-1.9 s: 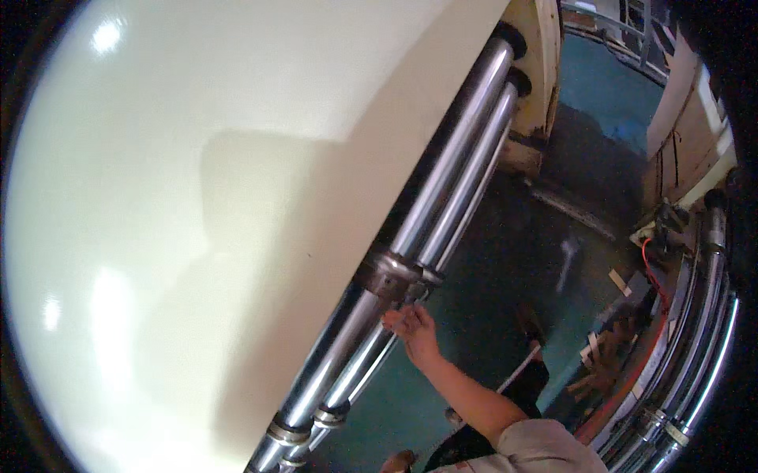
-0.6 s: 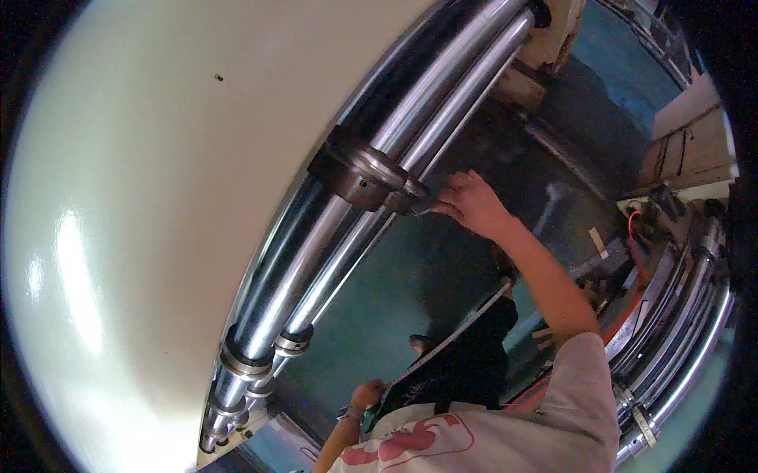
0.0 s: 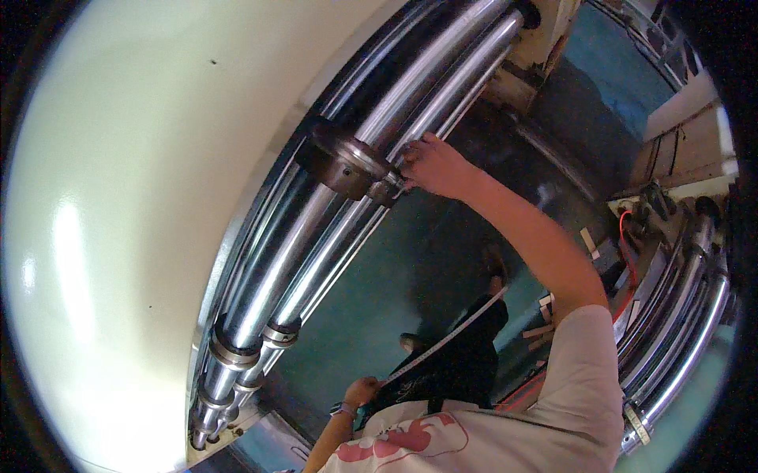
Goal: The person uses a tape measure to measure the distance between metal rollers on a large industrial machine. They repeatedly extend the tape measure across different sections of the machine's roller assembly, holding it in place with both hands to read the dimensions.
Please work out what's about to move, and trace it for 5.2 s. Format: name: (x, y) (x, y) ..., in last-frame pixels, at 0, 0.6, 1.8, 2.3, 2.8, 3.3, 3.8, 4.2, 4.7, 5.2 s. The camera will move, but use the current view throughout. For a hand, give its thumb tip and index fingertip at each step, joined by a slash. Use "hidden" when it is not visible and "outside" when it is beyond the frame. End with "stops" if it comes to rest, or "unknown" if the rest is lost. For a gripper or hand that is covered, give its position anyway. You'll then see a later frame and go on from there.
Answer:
green tape measure: (366, 409) (366, 402) (365, 399) (363, 392) (357, 382) (351, 387) (365, 390) (363, 421) (353, 454) outside
metal hex key: (403, 177) (400, 184) (405, 186) (395, 192) (392, 187) (402, 193) (434, 191) (339, 379) (267, 423) (228, 428)
left hand: (381, 384)/(376, 387) (385, 380)/(381, 381) (381, 378)/(376, 383) (377, 378)/(371, 378) (374, 367)/(368, 370) (370, 369)/(365, 369) (366, 370)/(365, 370) (354, 416)/(358, 413) (337, 446)/(346, 446) (305, 464)/(312, 465)
right hand: (411, 185)/(412, 173) (409, 179)/(410, 169) (412, 183)/(414, 171) (410, 190)/(418, 187) (399, 192)/(411, 182) (407, 193)/(420, 185) (435, 201)/(432, 185) (341, 377)/(341, 370) (272, 425)/(275, 424) (232, 430)/(234, 429)

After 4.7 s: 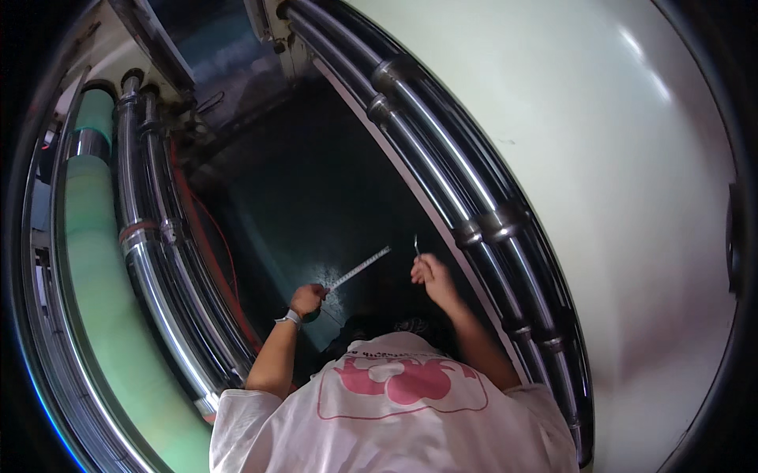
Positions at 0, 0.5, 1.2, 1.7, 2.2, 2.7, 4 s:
green tape measure: (313, 310) (245, 218) (215, 128) (236, 88) (229, 84) (241, 91) (238, 103)
metal hex key: (417, 247) (371, 112) (376, 131) (375, 120) (375, 115) (381, 124) (397, 149)
left hand: (328, 292)/(323, 299) (264, 199)/(260, 208) (228, 125)/(225, 126) (253, 94)/(250, 93) (241, 91)/(232, 89) (257, 101)/(249, 100) (256, 109)/(248, 110)
right hand: (420, 264)/(415, 264) (370, 121)/(367, 123) (370, 133)/(368, 135) (374, 118)/(370, 115) (372, 114)/(365, 110) (377, 128)/(365, 130) (378, 120)/(386, 133)

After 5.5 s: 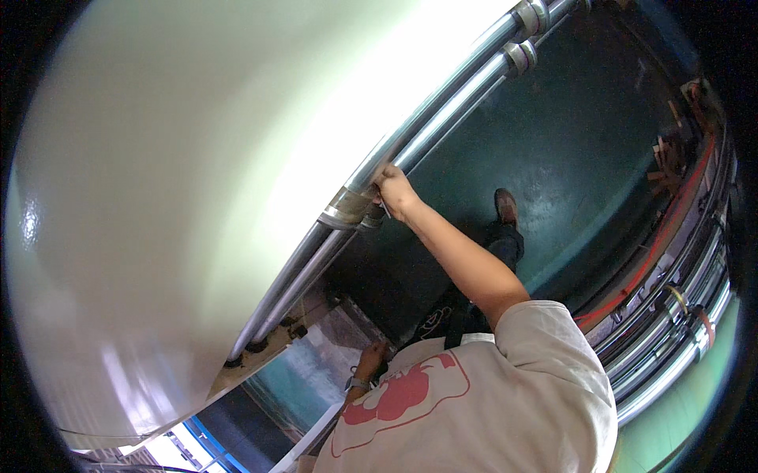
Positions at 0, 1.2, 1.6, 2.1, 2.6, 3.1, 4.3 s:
green tape measure: (381, 365) (381, 365) (381, 370) (385, 371) (387, 373) (389, 370) (422, 364)
metal hex key: (384, 206) (390, 228) (385, 232) (378, 228) (371, 224) (395, 217) (416, 171)
large metal shaft collar: (347, 208) (337, 206) (332, 198) (330, 194) (330, 194) (336, 198) (378, 145)
small metal shaft collar: (372, 216) (365, 222) (363, 221) (360, 219) (358, 220) (366, 218) (390, 184)
left hand: (386, 345)/(385, 348) (385, 342)/(384, 349) (390, 349)/(386, 349) (394, 353)/(391, 348) (395, 352)/(392, 357) (396, 350)/(392, 356) (411, 353)/(416, 356)
right hand: (368, 171)/(361, 173) (374, 185)/(369, 183) (371, 181)/(368, 185) (367, 177)/(364, 181) (367, 183)/(360, 179) (369, 184)/(360, 183) (398, 146)/(406, 155)

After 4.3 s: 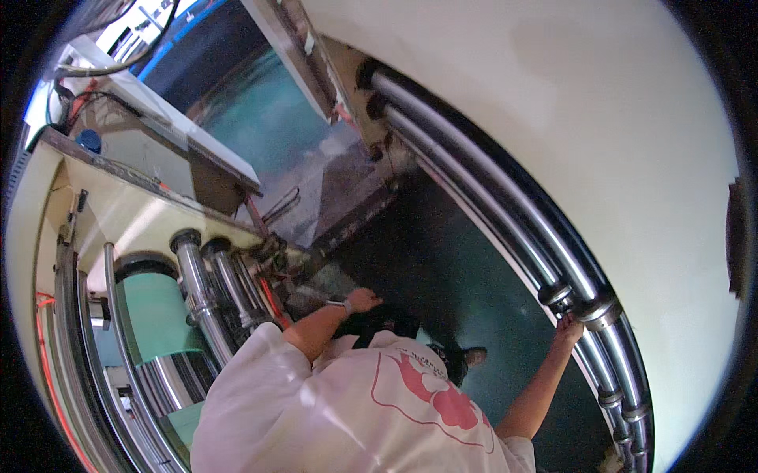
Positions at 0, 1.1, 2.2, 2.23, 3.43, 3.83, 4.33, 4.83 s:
green tape measure: (366, 311) (336, 308) (368, 337) (367, 334) (350, 246) (387, 252) (502, 318) (457, 287)
metal hex key: (561, 319) (562, 316) (558, 313) (557, 313) (560, 312) (561, 310) (547, 295) (570, 309)
large metal shaft collar: (599, 311) (604, 310) (588, 307) (589, 307) (585, 308) (588, 304) (586, 300) (601, 318)
left hand: (382, 301)/(371, 301) (353, 299)/(348, 300) (388, 333)/(381, 329) (386, 329)/(379, 326) (365, 245)/(363, 245) (412, 259)/(406, 253) (549, 318)/(528, 306) (497, 284)/(485, 294)
right hand: (582, 309)/(576, 315) (583, 307)/(577, 311) (568, 307)/(568, 308) (568, 307)/(569, 310) (568, 308)/(566, 305) (568, 305)/(564, 304) (563, 304)/(556, 298) (583, 309)/(574, 306)

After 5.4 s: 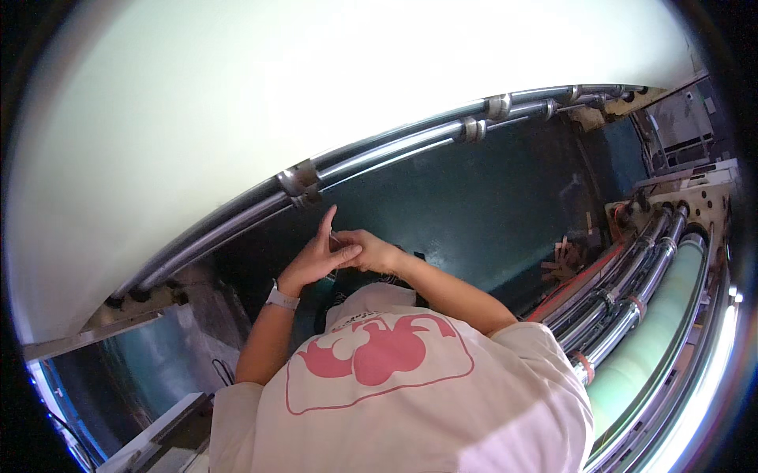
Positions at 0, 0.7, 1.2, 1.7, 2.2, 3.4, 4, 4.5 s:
green tape measure: (333, 267) (256, 222) (260, 209) (262, 213) (278, 205) (277, 208) (264, 212) (265, 210)
metal hex key: (339, 240) (514, 126) (520, 120) (517, 124) (520, 123) (522, 122) stops
left hand: (357, 251)/(334, 210) (275, 196)/(271, 192) (278, 173)/(275, 184) (293, 181)/(283, 163) (302, 186)/(286, 160) (295, 187)/(276, 154) (280, 187)/(273, 168) (278, 180)/(275, 174)
right hand: (335, 266)/(326, 249) (514, 99)/(514, 103) (521, 93)/(524, 99) (520, 94)/(524, 99) (522, 95)/(526, 100) (525, 92)/(527, 97) stops

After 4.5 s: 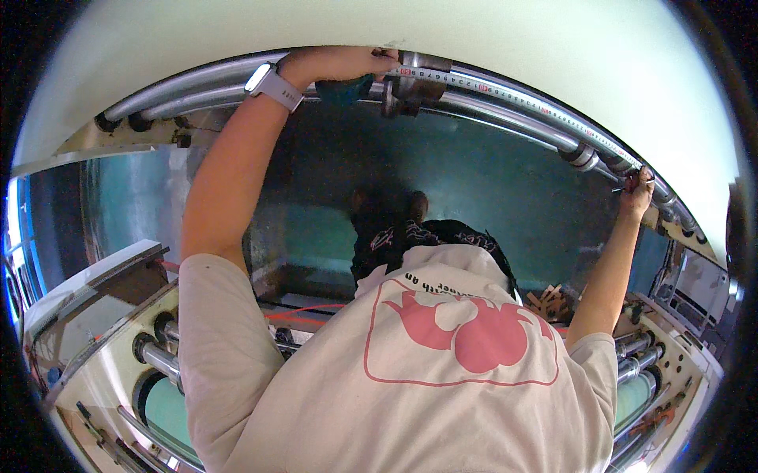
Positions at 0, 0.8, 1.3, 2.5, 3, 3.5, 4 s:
green tape measure: (343, 90) (340, 84) (328, 88) (344, 87) (343, 86) (384, 86) (388, 84)
left hand: (397, 68)/(392, 60) (389, 63)/(383, 49) (361, 59)/(357, 48) (397, 60)/(388, 61) (399, 62)/(388, 67) (416, 92)/(413, 42) (414, 92)/(412, 47)

